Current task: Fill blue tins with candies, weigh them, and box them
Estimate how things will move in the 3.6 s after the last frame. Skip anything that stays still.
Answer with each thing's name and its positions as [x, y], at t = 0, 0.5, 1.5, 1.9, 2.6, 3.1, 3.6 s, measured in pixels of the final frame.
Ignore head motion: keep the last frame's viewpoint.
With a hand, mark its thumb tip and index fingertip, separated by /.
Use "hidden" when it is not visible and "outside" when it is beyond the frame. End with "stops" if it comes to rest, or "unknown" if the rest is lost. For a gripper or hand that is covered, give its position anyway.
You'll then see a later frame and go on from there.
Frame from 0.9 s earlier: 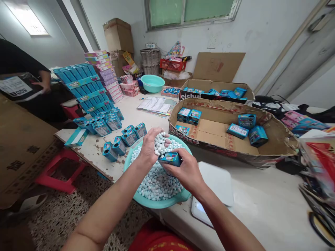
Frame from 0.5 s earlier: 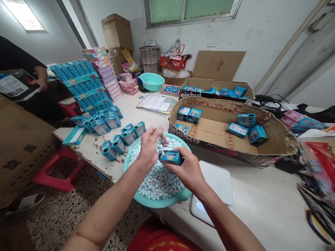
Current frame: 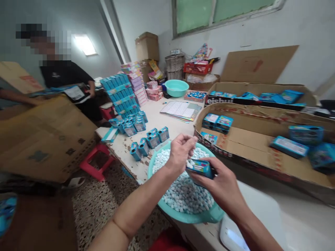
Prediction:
blue candy tin: [199, 168] [202, 170] [268, 203] stops
left hand: [199, 135]/[192, 139] [204, 137]/[197, 141] [178, 174]/[178, 170] [180, 174]/[178, 170] [178, 159]/[174, 154] [196, 160]/[193, 158] [265, 192]/[274, 187]
right hand: [192, 169]/[197, 161] [194, 173]/[199, 164] [267, 205]/[277, 197] outside outside outside outside

